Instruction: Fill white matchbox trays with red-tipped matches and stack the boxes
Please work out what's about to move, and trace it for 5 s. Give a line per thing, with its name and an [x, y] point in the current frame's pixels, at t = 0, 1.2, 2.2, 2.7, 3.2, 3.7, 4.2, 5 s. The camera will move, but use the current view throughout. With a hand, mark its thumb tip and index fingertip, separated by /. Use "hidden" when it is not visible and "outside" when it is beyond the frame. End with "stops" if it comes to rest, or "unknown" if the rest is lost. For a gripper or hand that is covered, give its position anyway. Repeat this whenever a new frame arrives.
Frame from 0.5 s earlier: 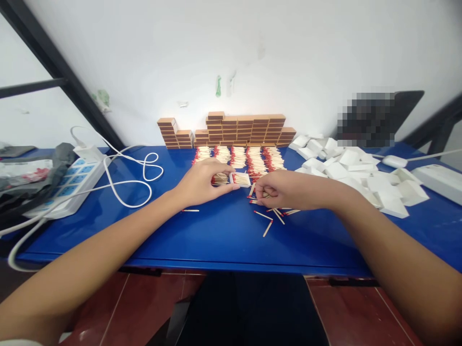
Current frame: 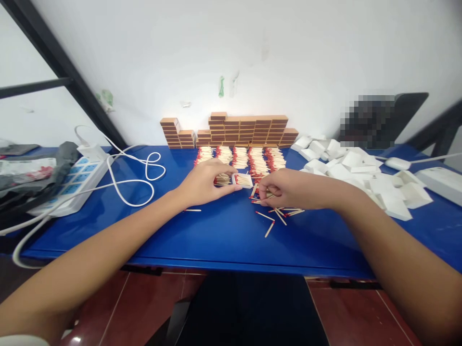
red-tipped match: hidden hidden hidden hidden [252, 205] [250, 206] [254, 190] [248, 176]
right hand: [264, 204]/[269, 205] [264, 199]/[267, 200] [265, 205]/[268, 207] [266, 203]/[270, 204] [258, 202]/[261, 204] [260, 206]/[264, 208] [257, 191]/[261, 193] [252, 184]/[255, 187]

